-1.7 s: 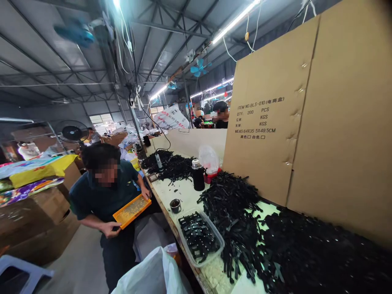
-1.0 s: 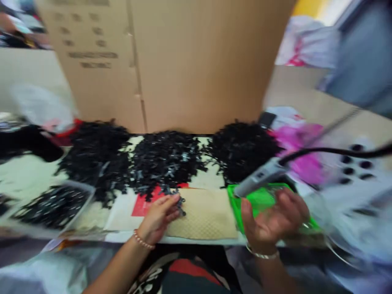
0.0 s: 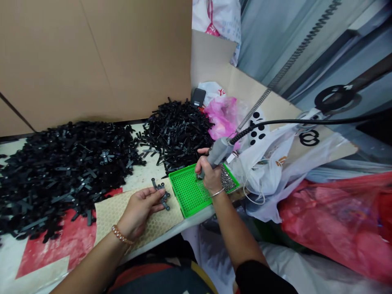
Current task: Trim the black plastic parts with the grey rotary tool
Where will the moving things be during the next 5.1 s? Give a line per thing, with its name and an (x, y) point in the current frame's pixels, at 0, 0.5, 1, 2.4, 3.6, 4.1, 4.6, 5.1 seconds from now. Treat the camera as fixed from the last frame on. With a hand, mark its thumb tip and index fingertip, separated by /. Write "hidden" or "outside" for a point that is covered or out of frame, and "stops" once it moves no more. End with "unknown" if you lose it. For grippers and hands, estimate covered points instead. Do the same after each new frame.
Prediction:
grey corded rotary tool: (217, 155) (220, 159) (219, 160) (187, 155) hidden hidden (167, 153) (169, 152)
right hand: (201, 157)/(200, 152) (204, 160)/(204, 158) (203, 161)/(203, 158) (169, 158)/(168, 152) unknown

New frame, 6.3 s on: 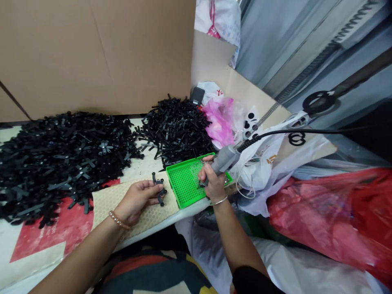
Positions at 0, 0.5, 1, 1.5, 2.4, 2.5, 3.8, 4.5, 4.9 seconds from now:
grey corded rotary tool: (221, 163) (220, 165) (221, 165) (221, 167) (190, 155) (190, 155) (185, 161) (224, 159) (226, 167)
right hand: (205, 164)/(206, 161) (204, 167)/(203, 164) (204, 167)/(204, 164) (206, 166)/(207, 163) (171, 161)/(171, 156) (171, 161)/(171, 156) (164, 170)/(164, 166) (206, 159)/(208, 154) (208, 169)/(209, 165)

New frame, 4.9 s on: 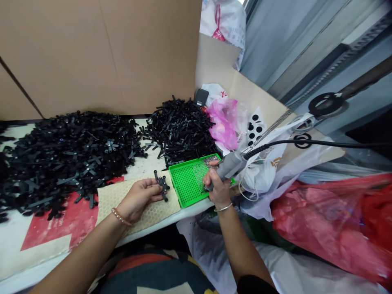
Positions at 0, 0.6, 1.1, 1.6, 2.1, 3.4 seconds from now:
grey corded rotary tool: (228, 167) (225, 170) (235, 162) (190, 150) (190, 150) (190, 155)
right hand: (210, 169)/(211, 165) (209, 170)/(209, 167) (213, 162)/(213, 157) (172, 154)/(173, 149) (171, 153)/(172, 149) (169, 158)/(171, 153)

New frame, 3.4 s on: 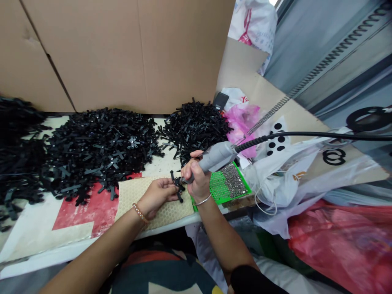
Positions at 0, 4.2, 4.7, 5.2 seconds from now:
left hand: (181, 189)/(181, 184) outside outside outside

